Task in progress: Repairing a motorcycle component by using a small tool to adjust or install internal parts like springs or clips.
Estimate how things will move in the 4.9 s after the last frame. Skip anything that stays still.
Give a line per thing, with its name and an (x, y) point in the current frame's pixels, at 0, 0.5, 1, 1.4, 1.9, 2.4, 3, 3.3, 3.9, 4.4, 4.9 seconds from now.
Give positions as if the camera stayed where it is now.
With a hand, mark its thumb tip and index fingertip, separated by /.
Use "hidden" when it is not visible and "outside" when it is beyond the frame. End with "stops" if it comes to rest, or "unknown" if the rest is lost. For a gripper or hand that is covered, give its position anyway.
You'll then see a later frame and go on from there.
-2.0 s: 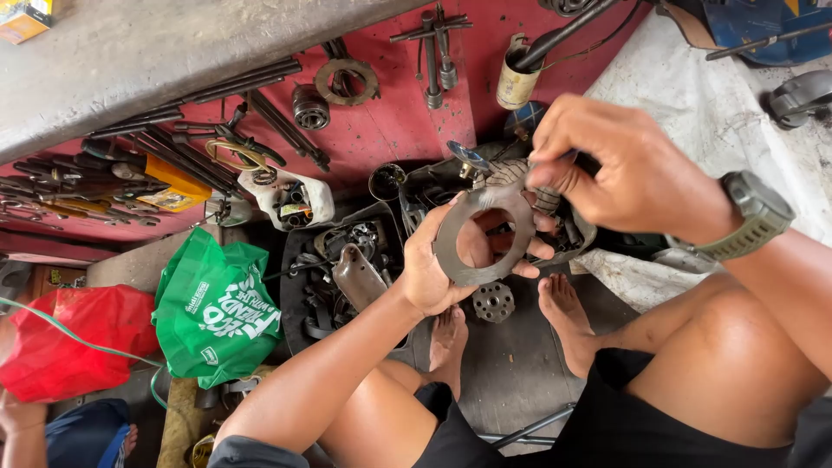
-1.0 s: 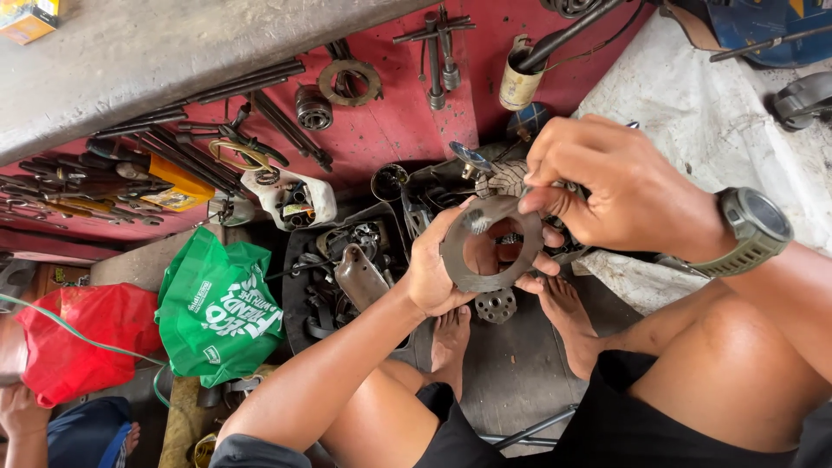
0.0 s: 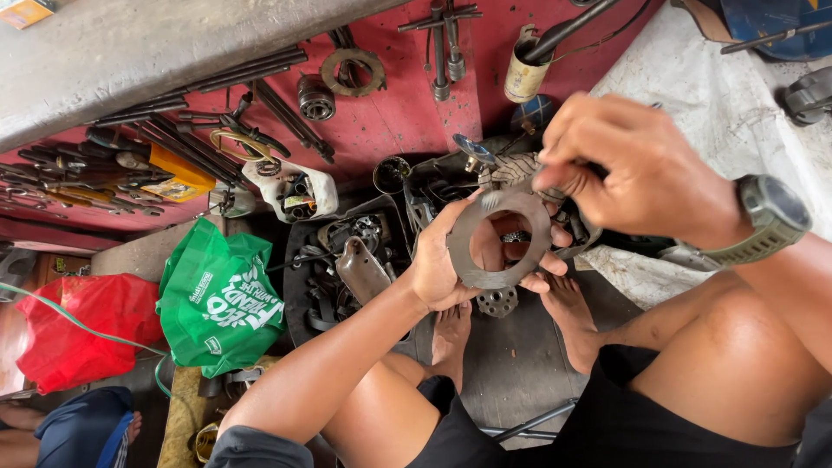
blue-handled toothbrush: (567, 156) (555, 179) (565, 160) (553, 181) (574, 154) (560, 174) (583, 150) (570, 164) (553, 190) (572, 161) (564, 170)
right hand: (536, 170)/(567, 173) (532, 192)/(560, 196) (533, 174)/(559, 178) (521, 197)/(554, 200) (540, 163)/(567, 175) (527, 196)/(555, 203) (544, 157)/(573, 165) (562, 176)/(571, 191) (514, 210)/(547, 208) (529, 186)/(570, 180) (519, 199)/(567, 192)

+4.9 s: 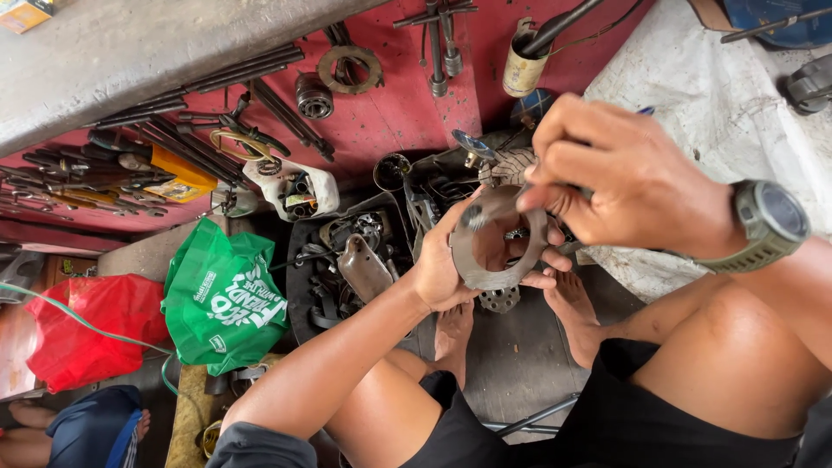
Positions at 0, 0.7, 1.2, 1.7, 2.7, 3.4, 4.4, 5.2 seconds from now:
blue-handled toothbrush: (559, 164) (571, 143) (545, 186) (547, 182) (552, 174) (570, 147) (552, 170) (558, 164)
right hand: (514, 193)/(562, 186) (531, 161)/(577, 158) (505, 214)/(548, 206) (509, 206)/(551, 206) (510, 201)/(550, 197) (526, 160)/(581, 166) (513, 195)/(555, 192) (520, 191)/(544, 183)

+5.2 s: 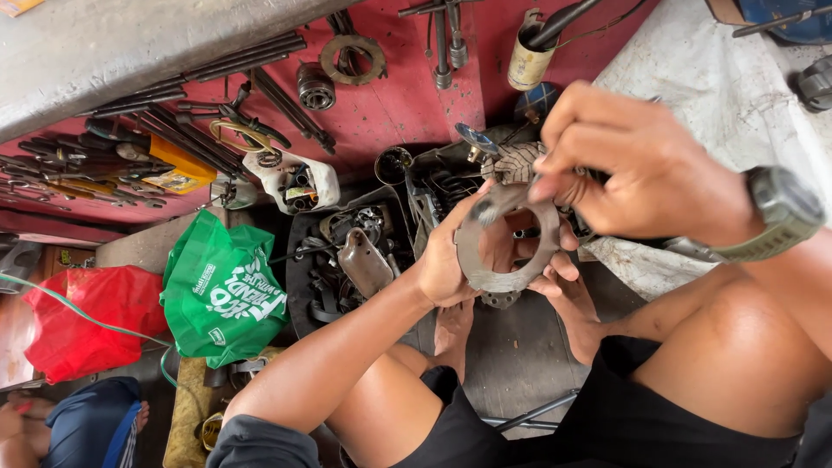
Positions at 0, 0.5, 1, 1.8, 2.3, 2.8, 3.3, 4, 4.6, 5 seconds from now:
blue-handled toothbrush: (567, 159) (559, 175) (600, 130) (579, 137) (568, 156) (580, 138) (548, 180) (558, 163) (549, 176) (556, 165)
left hand: (490, 180)/(567, 212) (490, 178)/(563, 220) (474, 172)/(556, 189) (477, 173)/(555, 204) (479, 174)/(559, 202) (482, 174)/(561, 199) (483, 177)/(562, 220) (482, 174)/(559, 212) (486, 174)/(557, 223) (487, 175)/(563, 213)
right hand: (527, 186)/(552, 178) (517, 195)/(563, 192) (572, 136)/(609, 131) (534, 160)/(592, 159) (526, 174)/(567, 175) (538, 151)/(593, 158) (503, 207)/(546, 198) (515, 179)/(572, 180) (505, 203)/(548, 197) (514, 190)/(567, 184)

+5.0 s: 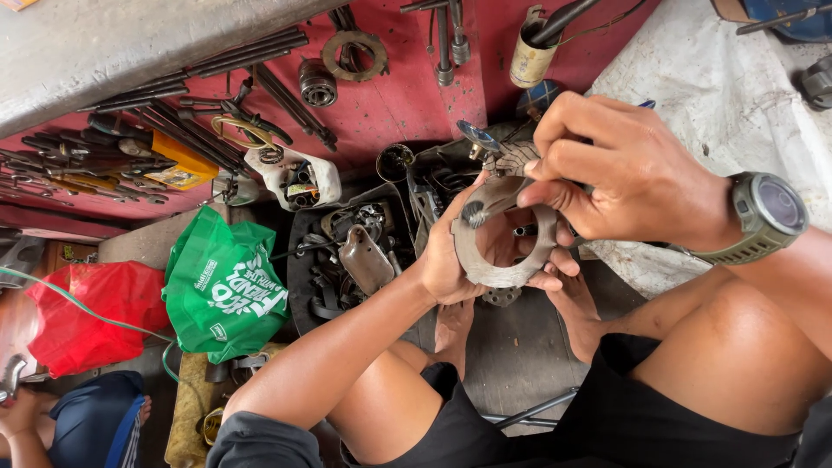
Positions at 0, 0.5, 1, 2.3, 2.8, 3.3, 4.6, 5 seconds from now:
blue-handled toothbrush: (559, 161) (556, 163) (545, 191) (546, 197) (556, 171) (546, 198) (555, 176) (557, 156)
left hand: (489, 171)/(565, 210) (489, 168)/(566, 213) (491, 169)/(575, 220) (491, 168)/(578, 244) (492, 170)/(568, 232) (490, 166)/(577, 232) (496, 186)/(559, 187) (476, 163)/(560, 195)
right hand: (516, 186)/(569, 180) (511, 189)/(564, 184) (514, 208)/(551, 213) (519, 208)/(546, 218) (509, 198)/(553, 195) (525, 203)/(549, 219) (507, 199)/(552, 200) (512, 179)/(552, 172)

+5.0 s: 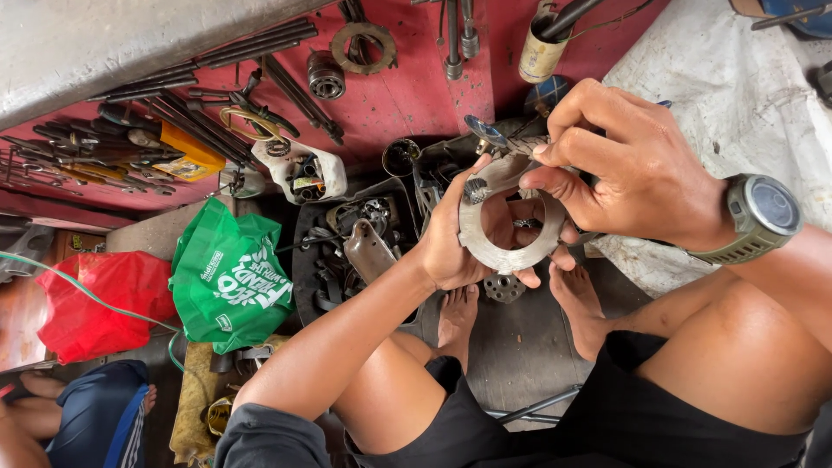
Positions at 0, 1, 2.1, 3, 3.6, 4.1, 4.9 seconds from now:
blue-handled toothbrush: (568, 148) (553, 182) (562, 196) (561, 173) (583, 155) (561, 165) (591, 143)
right hand: (522, 172)/(563, 165) (515, 206)/(547, 207) (531, 222)/(563, 214) (514, 202)/(560, 192) (545, 186)/(567, 169) (518, 193)/(568, 182) (553, 166)/(577, 150)

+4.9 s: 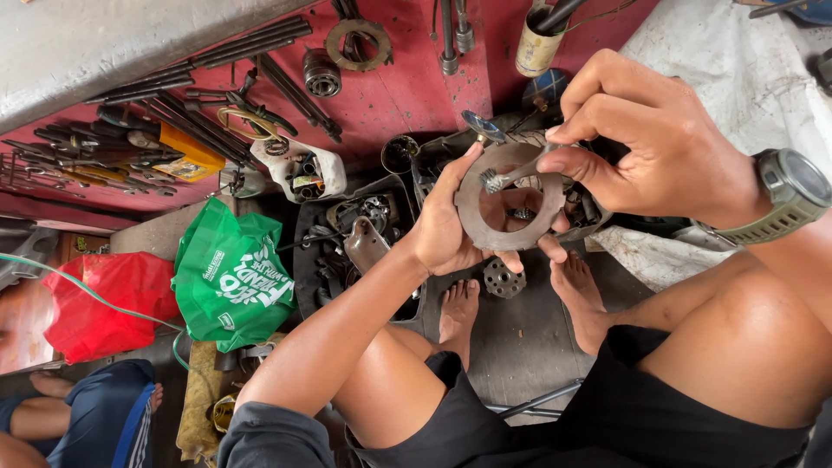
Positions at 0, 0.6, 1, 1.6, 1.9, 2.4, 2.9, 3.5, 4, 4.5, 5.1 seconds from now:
flat metal clutch plate ring: (510, 196) (509, 206) (493, 195) (484, 196) (455, 160) (440, 162) (431, 165) stops
blue-handled toothbrush: (581, 134) (555, 168) (558, 176) (586, 168) (574, 162) (561, 162) (554, 190) (548, 210) (555, 198) (551, 223) (552, 216)
left hand: (476, 145)/(559, 168) (479, 143)/(556, 189) (460, 137)/(541, 166) (445, 141)/(538, 160) (393, 136)/(503, 138) (369, 147)/(463, 98) (358, 159)/(449, 92) (357, 169)/(452, 97) (355, 165)/(450, 103) (356, 166)/(450, 104) (358, 163)/(456, 103)
right hand: (544, 158)/(567, 141) (512, 194)/(559, 186) (515, 201)/(562, 199) (551, 196)/(569, 184) (541, 184)/(531, 162) (528, 173)/(518, 170) (521, 195)/(516, 207) (514, 215)/(495, 215) (525, 197)/(518, 191) (515, 222)/(508, 211) (514, 217)/(505, 207)

